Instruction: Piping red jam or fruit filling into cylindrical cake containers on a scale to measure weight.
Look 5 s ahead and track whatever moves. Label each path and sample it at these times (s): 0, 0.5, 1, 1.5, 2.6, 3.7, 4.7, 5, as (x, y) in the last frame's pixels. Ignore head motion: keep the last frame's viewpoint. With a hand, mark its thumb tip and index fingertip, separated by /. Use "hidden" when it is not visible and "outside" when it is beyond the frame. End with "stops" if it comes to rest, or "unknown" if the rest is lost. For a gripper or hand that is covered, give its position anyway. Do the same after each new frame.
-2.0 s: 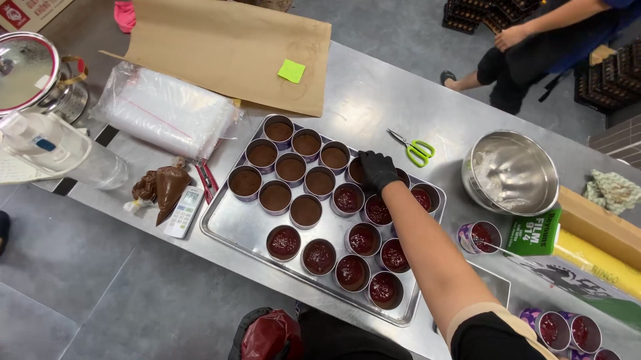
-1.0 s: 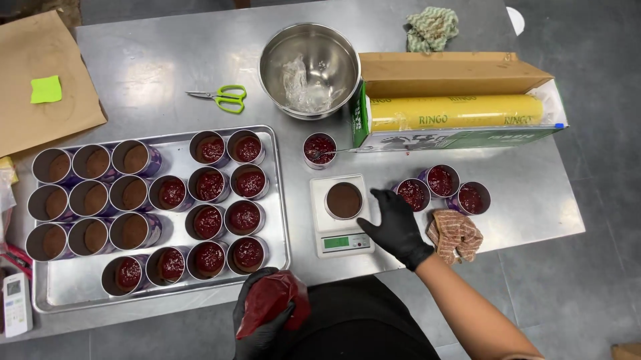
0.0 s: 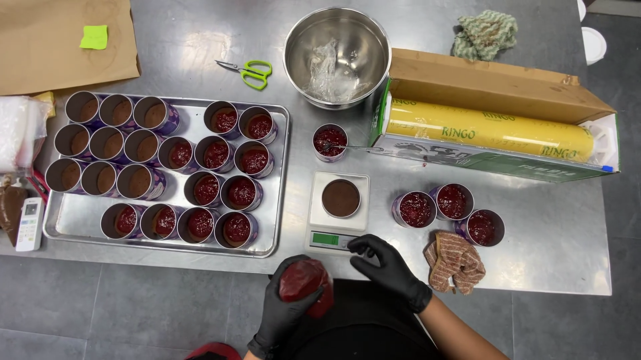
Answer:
piping bag of red jam: (304, 284) (376, 272) (372, 266) stops
left hand: (321, 291)/(307, 259) (378, 263)/(391, 265) (370, 253)/(385, 257) (369, 252)/(385, 254) (371, 249)/(387, 253) (375, 254)/(390, 257) stops
right hand: (354, 258)/(355, 251) (370, 247)/(349, 243) (363, 238)/(351, 244) stops

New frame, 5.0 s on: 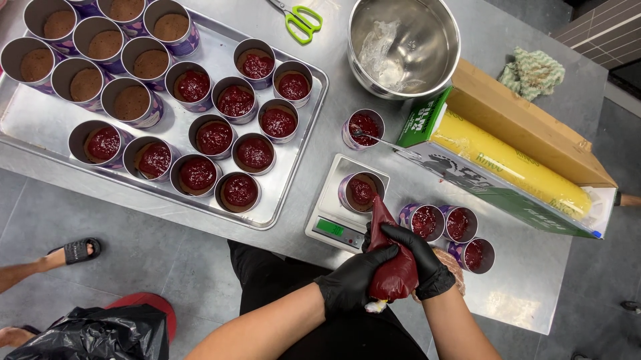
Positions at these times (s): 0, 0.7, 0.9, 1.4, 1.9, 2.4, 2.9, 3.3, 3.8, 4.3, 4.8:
right hand: (388, 228)/(374, 230) (389, 227)/(373, 231) (389, 218)/(370, 223) (386, 220)/(371, 227) (386, 216)/(372, 217) (386, 211)/(374, 219) (385, 212)/(375, 221) (387, 208)/(375, 217) stops

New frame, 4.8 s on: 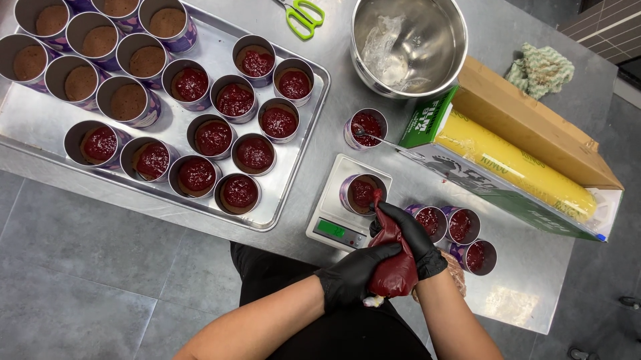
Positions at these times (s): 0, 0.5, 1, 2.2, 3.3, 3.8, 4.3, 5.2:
piping bag of red jam: (392, 257) (392, 258) (393, 258) (395, 258) (393, 259) (391, 260) (390, 263) (396, 285)
left hand: (395, 247)/(403, 253) (396, 246)/(405, 250) (397, 247)/(407, 250) (400, 248)/(407, 251) (396, 251)/(404, 254) (395, 253)/(403, 256) (395, 255)/(403, 257) (407, 302)/(412, 278)
right hand: (386, 206)/(377, 215) (387, 206)/(378, 213) (386, 209)/(377, 210) (392, 206)/(381, 211) (388, 207)/(378, 210) (388, 208)/(378, 210) (387, 209)/(376, 213) (408, 249)/(391, 232)

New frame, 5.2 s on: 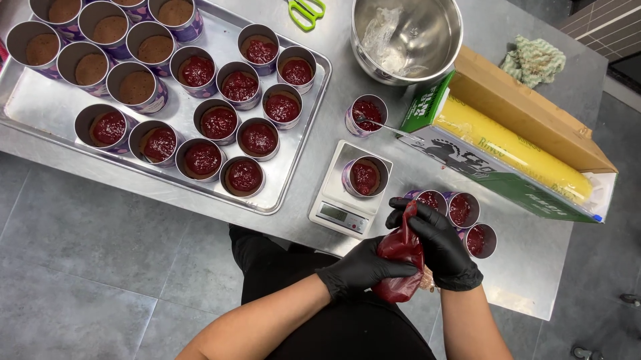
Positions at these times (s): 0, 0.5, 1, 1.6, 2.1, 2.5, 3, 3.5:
piping bag of red jam: (400, 256) (389, 249) (388, 242) (387, 238) (390, 237) (390, 236) (392, 232) (411, 231)
left hand: (411, 271)/(414, 251) (395, 238)/(403, 241) (394, 232)/(402, 239) (394, 230)/(402, 234) (397, 232)/(403, 235) (399, 233)/(404, 236) (403, 239)/(401, 226) (417, 250)/(412, 212)
right hand: (410, 218)/(393, 204) (380, 208)/(373, 202) (378, 197)/(369, 205) (380, 195)/(371, 199) (384, 197)/(375, 196) (386, 196)/(377, 195) (391, 200)/(384, 193) (412, 248)/(410, 200)

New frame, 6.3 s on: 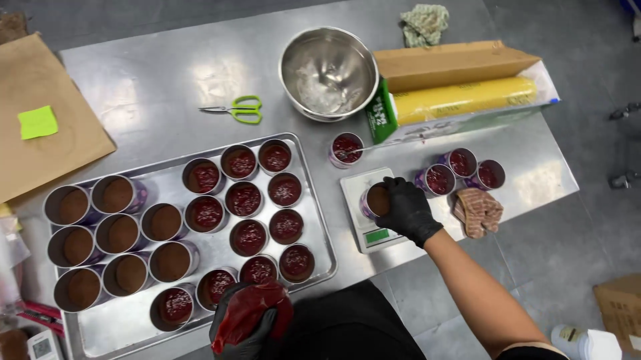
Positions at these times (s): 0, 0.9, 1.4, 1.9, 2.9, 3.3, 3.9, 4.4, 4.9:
piping bag of red jam: hidden (365, 298) (385, 270) (419, 260) (433, 251) (441, 248) stops
right hand: (377, 219)/(381, 182) (399, 234)/(408, 237) (423, 246)/(413, 225) (421, 242)/(404, 231) (423, 224)/(413, 233) (424, 223)/(416, 234) (424, 223)/(419, 234) (427, 223)/(419, 230) (430, 223)/(419, 229)

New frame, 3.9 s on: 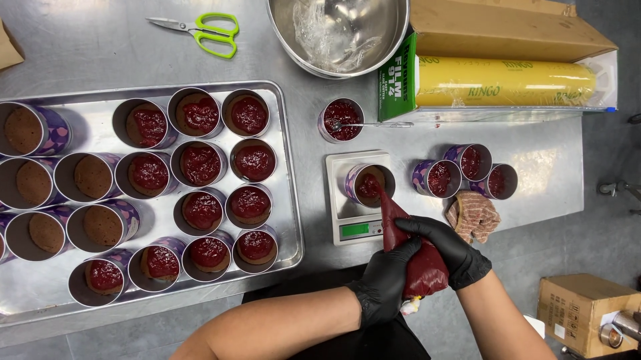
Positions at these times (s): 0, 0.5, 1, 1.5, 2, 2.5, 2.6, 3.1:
piping bag of red jam: (415, 254) (417, 256) (416, 254) (415, 253) (414, 253) (406, 250) (404, 248) (406, 235)
left hand: (415, 240)/(422, 248) (420, 241)/(425, 256) (420, 243)/(424, 250) (423, 251)/(425, 244) (422, 252)/(423, 244) (417, 251)/(416, 242) (418, 253)/(415, 241) (428, 258)/(410, 221)
right hand: (403, 221)/(393, 229) (407, 222)/(394, 225) (409, 223)/(395, 223) (414, 231)/(398, 218) (412, 231)/(396, 221) (400, 221)/(384, 218) (400, 220)/(383, 217) (409, 222)/(392, 211)

